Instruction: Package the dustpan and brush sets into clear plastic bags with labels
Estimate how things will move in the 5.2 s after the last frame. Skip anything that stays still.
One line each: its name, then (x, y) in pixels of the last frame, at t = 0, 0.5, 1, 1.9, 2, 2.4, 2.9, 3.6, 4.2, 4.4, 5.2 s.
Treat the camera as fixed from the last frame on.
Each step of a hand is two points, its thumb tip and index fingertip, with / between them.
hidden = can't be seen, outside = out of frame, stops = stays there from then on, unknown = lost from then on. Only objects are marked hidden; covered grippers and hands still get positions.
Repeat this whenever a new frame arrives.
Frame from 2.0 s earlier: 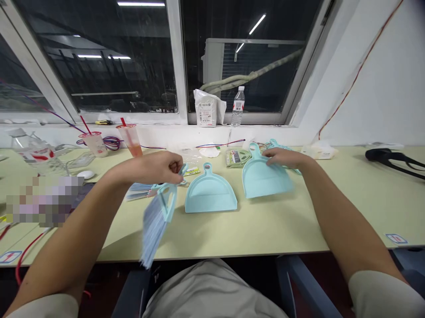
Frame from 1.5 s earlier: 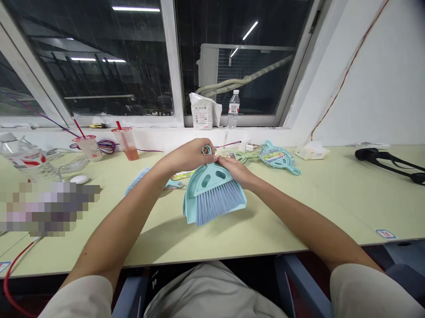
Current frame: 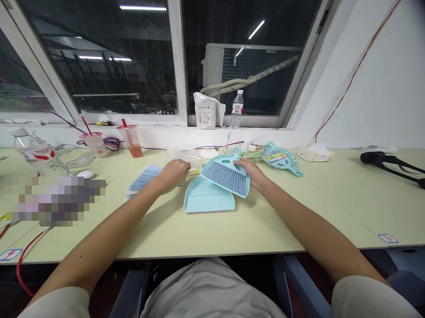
light blue dustpan: (225, 174) (226, 175) (226, 175) (225, 178) (225, 178) (215, 163) (191, 158) (193, 160) (174, 146) (168, 145) (177, 151)
light blue hand brush: (227, 173) (227, 175) (227, 173) (228, 174) (227, 174) (217, 162) (193, 157) (195, 158) (177, 145) (171, 144) (179, 150)
yellow printed label: (193, 172) (198, 172) (210, 148) (232, 177) (232, 177) (213, 162) (184, 155) (185, 157) (164, 145) (158, 143) (166, 148)
clear plastic bag: (184, 155) (184, 155) (184, 155) (184, 155) (184, 155) (184, 155) (184, 155) (184, 155) (184, 155) (189, 153) (215, 145)
left hand: (187, 170)/(188, 174) (192, 175)/(191, 176) (206, 154)/(208, 155) (220, 183)/(220, 187) (221, 182)/(220, 186) (196, 155)/(196, 154) (178, 155)/(181, 153) (182, 154)/(180, 148) (160, 148)/(163, 141) (155, 147)/(157, 140) (164, 151)/(165, 145)
right hand: (233, 163)/(234, 161) (233, 164)/(235, 163) (233, 165)/(233, 164) (231, 167)/(233, 165) (231, 167)/(233, 165) (225, 160)/(224, 157) (202, 156)/(203, 153) (204, 156)/(206, 153) (212, 142)/(213, 143) unknown

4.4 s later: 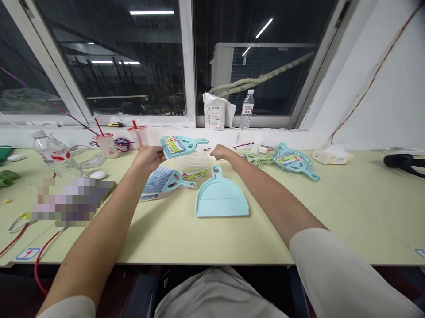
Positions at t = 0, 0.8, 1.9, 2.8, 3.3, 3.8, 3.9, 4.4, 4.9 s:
light blue dustpan: (178, 146) (187, 152) (195, 156) (198, 155) (202, 158) (207, 160) stops
light blue hand brush: (181, 145) (190, 151) (198, 155) (201, 155) (206, 158) (211, 159) (212, 159) stops
yellow printed label: (173, 145) (182, 150) (189, 155) (191, 155) (195, 159) (201, 160) (203, 160) stops
clear plastic bag: (202, 157) (232, 147) (248, 154) (247, 152) (238, 156) (232, 163) (232, 163) (227, 163) (222, 161)
left hand: (166, 148)/(167, 141) (174, 153)/(175, 146) (182, 157)/(185, 153) (185, 158)/(187, 153) (188, 159)/(191, 155) (193, 161)/(197, 157) (194, 162)/(198, 159) (194, 160)/(197, 159) (194, 159)/(194, 158)

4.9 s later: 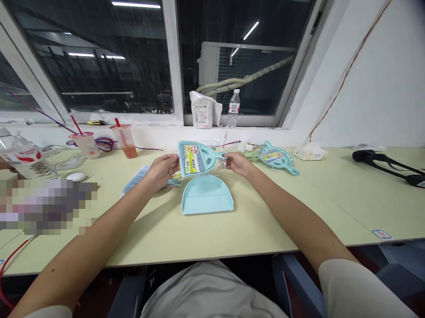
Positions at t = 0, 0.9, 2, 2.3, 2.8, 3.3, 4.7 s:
light blue dustpan: (197, 158) (203, 155) (197, 157) (201, 154) (201, 160) (196, 152) (207, 176)
light blue hand brush: (201, 158) (206, 155) (200, 157) (204, 154) (205, 159) (198, 152) (208, 178)
yellow printed label: (191, 159) (196, 155) (191, 159) (197, 155) (198, 161) (190, 152) (203, 168)
clear plastic bag: (206, 159) (201, 156) (198, 158) (199, 155) (199, 161) (193, 153) (205, 173)
left hand: (180, 158)/(179, 157) (184, 161)/(184, 160) (190, 168)/(181, 163) (182, 158)/(175, 158) (176, 156)/(174, 158) (181, 156)/(175, 156) (186, 159)/(190, 156)

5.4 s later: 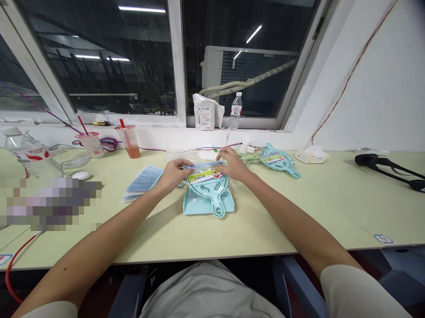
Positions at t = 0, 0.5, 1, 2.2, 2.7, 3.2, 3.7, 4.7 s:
light blue dustpan: (209, 181) (209, 180) (209, 173) (232, 148) (235, 158) stops
light blue hand brush: (209, 183) (209, 182) (211, 175) (234, 148) (237, 157) stops
light blue dustpan: (205, 205) (205, 205) (205, 205) (205, 205) (205, 205) (205, 205) (209, 192) (207, 183)
light blue hand brush: (145, 181) (145, 181) (145, 181) (145, 181) (145, 181) (145, 181) (157, 181) hidden
yellow printed label: (205, 175) (201, 173) (205, 167) (225, 147) (231, 157) stops
clear plastic bag: (207, 178) (207, 178) (207, 172) (230, 148) (234, 158) stops
left hand: (196, 170)/(193, 166) (195, 165)/(191, 162) (191, 160)/(187, 161) (193, 166)/(189, 161) (194, 172)/(194, 170) (177, 180)/(181, 177) (174, 180)/(177, 179) unknown
right hand: (217, 166)/(217, 163) (206, 165)/(209, 166) (220, 152)/(223, 157) (245, 156)/(243, 151) (251, 160)/(247, 153) (224, 160)/(225, 160) (218, 181)/(216, 179) (208, 162)/(214, 165)

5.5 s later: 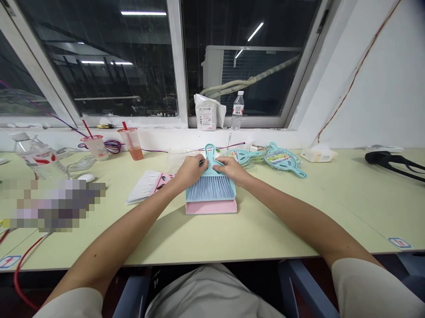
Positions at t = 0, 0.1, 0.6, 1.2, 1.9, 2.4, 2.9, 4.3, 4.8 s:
light blue dustpan: (211, 183) (211, 183) (225, 168) (224, 169) (227, 172) (228, 173) (227, 173) (185, 156) (176, 151)
light blue hand brush: (211, 179) (211, 179) (224, 166) (225, 167) (227, 168) (229, 170) (228, 168) (183, 154) (173, 149)
yellow printed label: (190, 175) (190, 175) (190, 175) (196, 173) (235, 172) (236, 166) (238, 173) (173, 155) (162, 150)
clear plastic bag: (176, 160) (176, 160) (176, 160) (176, 160) (176, 160) (176, 160) (176, 160) (176, 160) (186, 165)
left hand: (208, 161)/(207, 166) (208, 158)/(205, 166) (185, 174)/(183, 174) (191, 174)/(191, 175) (222, 175)/(220, 178) (219, 175)/(223, 175) (222, 179)/(223, 181) (164, 150)/(167, 148) (157, 152)/(159, 148)
right hand: (212, 167)/(215, 168) (213, 167)/(215, 168) (228, 158)/(230, 155) (227, 160)/(231, 157) (226, 161)/(226, 158) (227, 163)/(227, 161) (226, 164)/(226, 162) (194, 146)/(193, 149) (192, 158)/(199, 156)

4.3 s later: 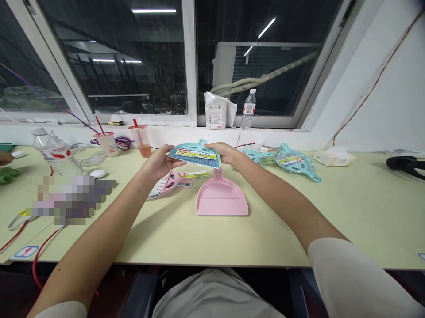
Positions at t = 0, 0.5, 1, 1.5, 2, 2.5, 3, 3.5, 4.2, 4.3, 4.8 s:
light blue dustpan: (195, 155) (187, 150) (189, 154) (201, 172) (200, 172) (200, 175) (201, 171) (202, 164) (207, 163) stops
light blue hand brush: (197, 153) (188, 148) (191, 152) (203, 170) (202, 170) (203, 173) (204, 169) (205, 163) (210, 162) stops
yellow printed label: (195, 155) (187, 151) (189, 155) (199, 171) (198, 171) (196, 173) (198, 169) (199, 162) (202, 162) (202, 162) (205, 163)
clear plastic bag: (193, 167) (194, 163) (214, 160) (239, 155) (234, 162) (231, 168) (226, 169) (222, 165) (218, 165) (217, 166) (211, 166)
left hand: (175, 148)/(178, 147) (167, 150)/(169, 146) (170, 154)/(174, 150) (182, 162)/(188, 160) (183, 161)/(188, 159) (185, 161)/(190, 159) (183, 156)/(187, 158) (189, 167)/(195, 162) (192, 163)/(197, 162) (192, 164)/(196, 163) (189, 162)/(182, 158)
right hand: (204, 145)/(203, 148) (201, 157)/(207, 155) unknown

